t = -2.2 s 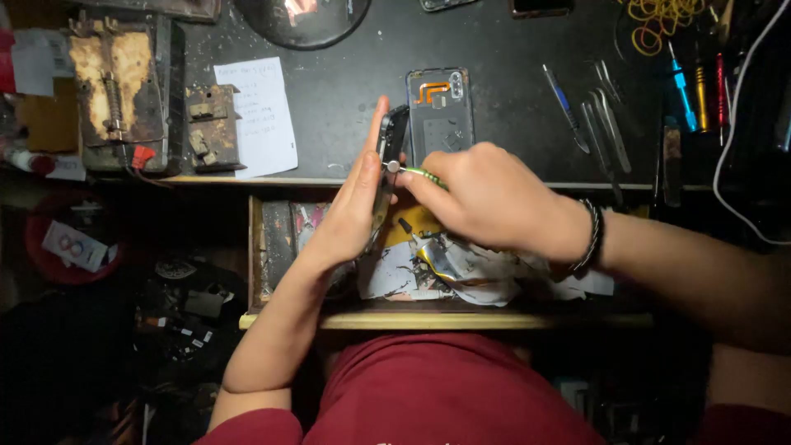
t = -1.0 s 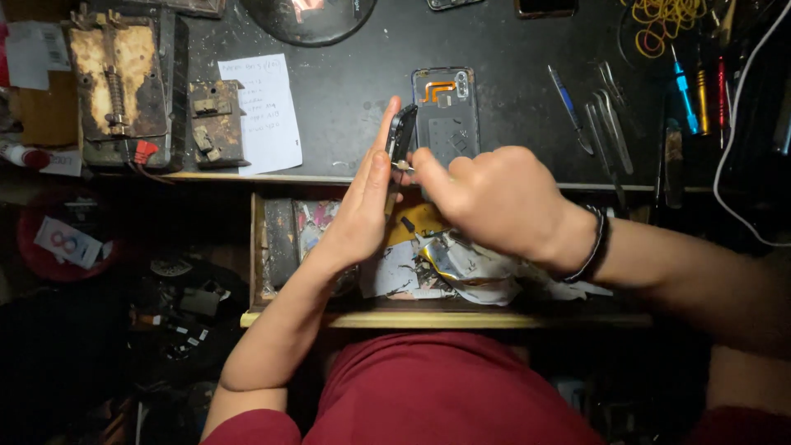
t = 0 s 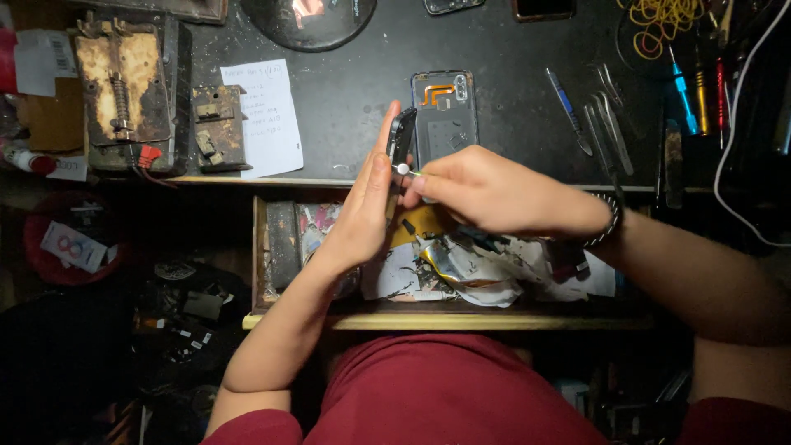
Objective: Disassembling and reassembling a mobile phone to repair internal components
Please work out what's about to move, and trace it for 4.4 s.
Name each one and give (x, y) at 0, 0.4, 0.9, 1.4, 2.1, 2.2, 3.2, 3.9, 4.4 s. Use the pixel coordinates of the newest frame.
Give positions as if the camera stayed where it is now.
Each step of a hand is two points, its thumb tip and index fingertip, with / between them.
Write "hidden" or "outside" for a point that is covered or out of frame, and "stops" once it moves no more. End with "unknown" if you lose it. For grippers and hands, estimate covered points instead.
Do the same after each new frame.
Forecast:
right hand: (420, 182)/(402, 211) (427, 180)/(430, 213) (462, 168)/(400, 138) (413, 183)/(417, 160) (440, 168)/(400, 139) (415, 170)/(432, 201) (432, 168)/(431, 199) (417, 175)/(423, 180) (412, 177)/(426, 163)

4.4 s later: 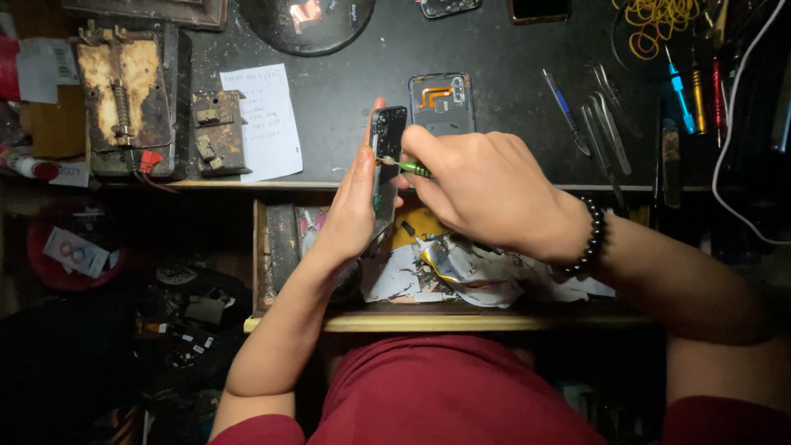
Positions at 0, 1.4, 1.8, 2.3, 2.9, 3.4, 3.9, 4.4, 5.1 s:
opened smartphone with exposed battery: (384, 176) (377, 177) (373, 177) (384, 183) (384, 183) (392, 171) (399, 171) stops
green precision screwdriver: (421, 171) (458, 143) (491, 140) (453, 128) (399, 150) (425, 175) (429, 173) stops
left hand: (362, 151)/(377, 108) (339, 140)/(394, 137) (330, 136)/(390, 128) (345, 133)/(375, 102) (357, 136)/(378, 100) (380, 165)/(388, 108) (385, 159)/(399, 109) (389, 158)/(401, 107) (391, 156)/(402, 106)
right hand: (410, 179)/(423, 166) (465, 150)/(465, 142) (452, 158)/(462, 153) (453, 154)/(437, 111) (411, 161)/(398, 133) (426, 165)/(406, 214) (428, 166)/(425, 212) (431, 166)/(430, 206) (436, 165)/(419, 199)

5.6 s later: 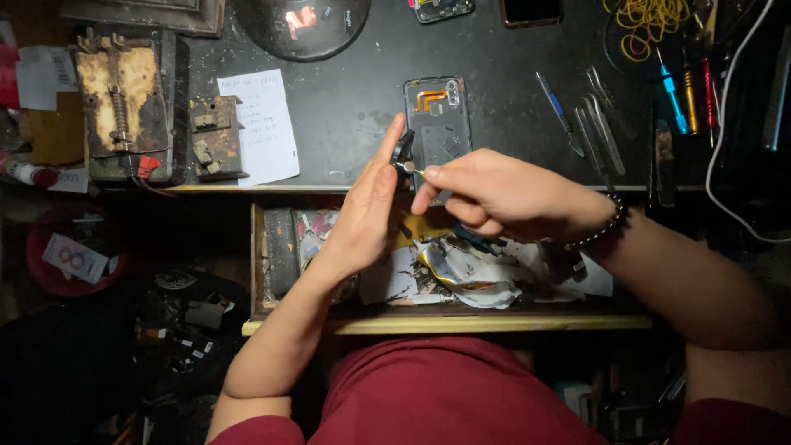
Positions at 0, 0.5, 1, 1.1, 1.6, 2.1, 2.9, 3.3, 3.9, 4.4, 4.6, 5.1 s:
opened smartphone with exposed battery: (399, 173) (394, 176) (393, 173) (391, 172) (392, 174) (390, 173) (390, 175) (387, 175) (386, 178) (365, 182) (368, 187) (369, 188)
green precision screwdriver: (428, 176) (420, 173) (419, 170) (421, 167) (423, 168) (437, 168) (433, 170) (426, 168) (424, 162) (446, 155) (443, 155) (490, 148)
left hand: (388, 168)/(400, 116) (380, 163)/(392, 113) (378, 160)/(390, 112) (376, 160)/(389, 111) (377, 160)/(388, 113) (374, 157)/(386, 110) (374, 158)/(386, 114) (373, 157)/(385, 114) (370, 157)/(378, 111) (331, 138)/(348, 103) (331, 134)/(355, 105) (330, 137)/(355, 104)
right hand: (433, 174)/(415, 216) (420, 180)/(425, 220) (424, 169)/(413, 198) (426, 177)/(413, 159) (421, 173)/(438, 177) (421, 169)/(447, 169) (420, 170)/(440, 166) (418, 179)/(437, 163) (414, 172)/(441, 160) (455, 165)/(453, 150) (446, 167)/(459, 160) (450, 163)/(461, 160)

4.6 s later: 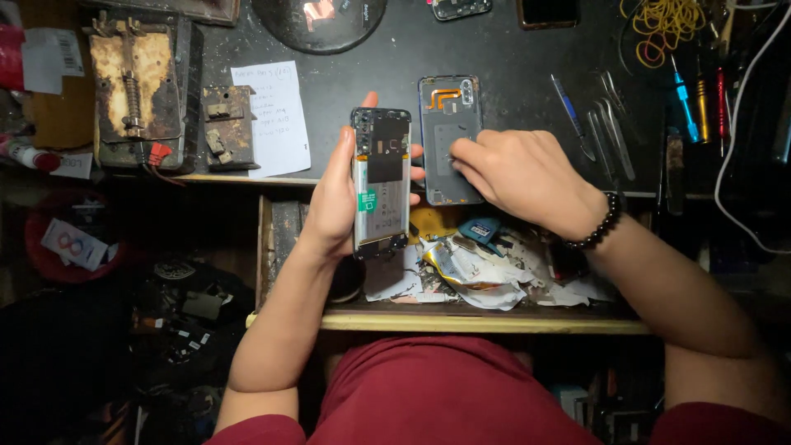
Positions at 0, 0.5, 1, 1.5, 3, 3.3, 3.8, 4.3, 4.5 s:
opened smartphone with exposed battery: (382, 182) (383, 183) (392, 191) (394, 192) (405, 163) stops
green precision screwdriver: (457, 153) (505, 147) (451, 145) (413, 139) (432, 155) (440, 159) (439, 155) (438, 154) (452, 161)
left hand: (348, 127)/(372, 99) (348, 130)/(372, 98) (360, 131)/(391, 103) (371, 137)/(396, 103) (394, 159)/(405, 114) (400, 154)/(415, 108) (396, 154)/(411, 109) stops
right hand: (460, 165)/(473, 159) (464, 162)/(475, 158) (461, 163)/(450, 139) (424, 151)/(414, 126) (438, 166)/(432, 143) (440, 166)/(427, 168) (445, 164)/(429, 158) (444, 161)/(430, 147) (444, 155)/(443, 157)

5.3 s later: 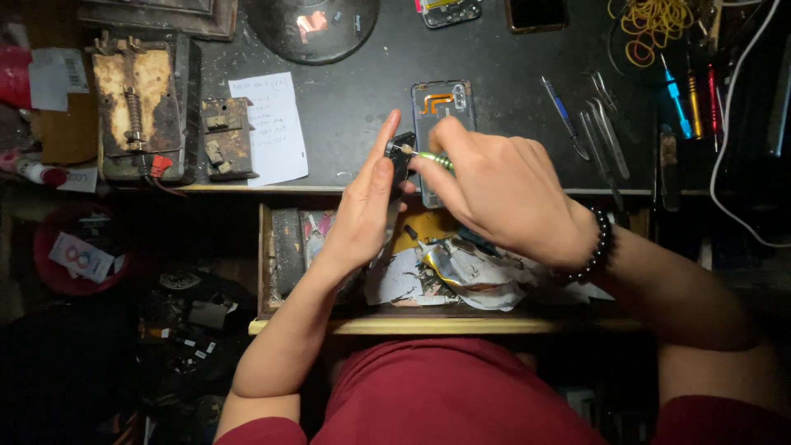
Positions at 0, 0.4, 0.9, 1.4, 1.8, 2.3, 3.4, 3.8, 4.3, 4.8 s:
opened smartphone with exposed battery: (398, 173) (394, 179) (383, 195) (379, 194) (384, 197) (387, 201) (401, 161) stops
green precision screwdriver: (441, 161) (433, 153) (455, 154) (493, 151) (453, 136) (416, 151) (430, 158) (435, 166) (457, 177) (446, 168)
left hand: (383, 161)/(392, 115) (381, 158)/(390, 114) (356, 143)/(376, 113) (339, 137)/(377, 113) (347, 137)/(383, 112) (354, 140)/(403, 123) (383, 166)/(401, 124) (390, 174)/(407, 134) (400, 170)/(417, 129) (389, 170)/(407, 135)
right hand: (418, 167)/(447, 152) (416, 163)/(453, 158) (460, 166)/(459, 143) (456, 169)/(467, 168) (460, 152)/(451, 131) (431, 166)/(420, 141) (448, 167)/(420, 143) (449, 174)/(429, 157) (442, 163)/(439, 192) (435, 172)/(456, 169)

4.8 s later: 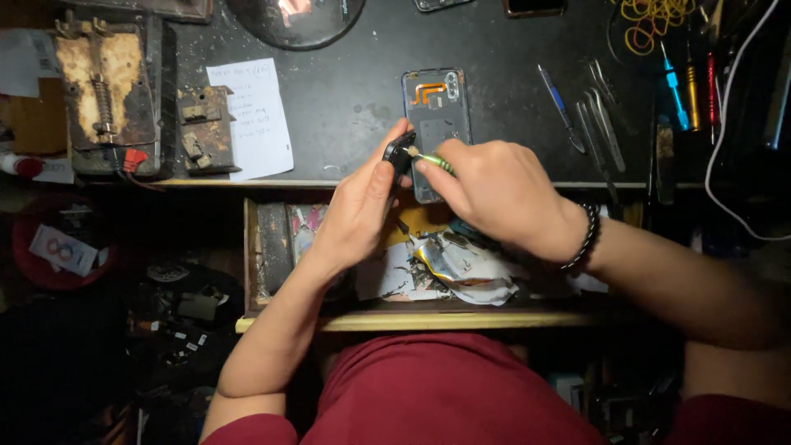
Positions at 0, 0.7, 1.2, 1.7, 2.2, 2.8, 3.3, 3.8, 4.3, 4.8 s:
opened smartphone with exposed battery: (397, 161) (381, 198) (377, 208) (381, 197) (388, 189) (384, 198) stops
green precision screwdriver: (441, 164) (408, 174) (403, 177) (411, 175) (418, 185) (411, 184) (427, 185) (414, 180) (412, 178) (422, 177)
left hand: (381, 166)/(401, 129) (371, 162)/(407, 162) (368, 162)/(407, 162) (373, 160)/(404, 144) (376, 166)/(400, 137) stops
right hand: (430, 169)/(452, 165) (411, 178)/(420, 210) (420, 187)/(405, 163) (416, 175)/(425, 199) (436, 188)/(411, 165) (404, 178)/(413, 215) (427, 184)/(398, 195) (415, 187)/(406, 163) (432, 181)/(416, 166) (413, 183)/(419, 188)

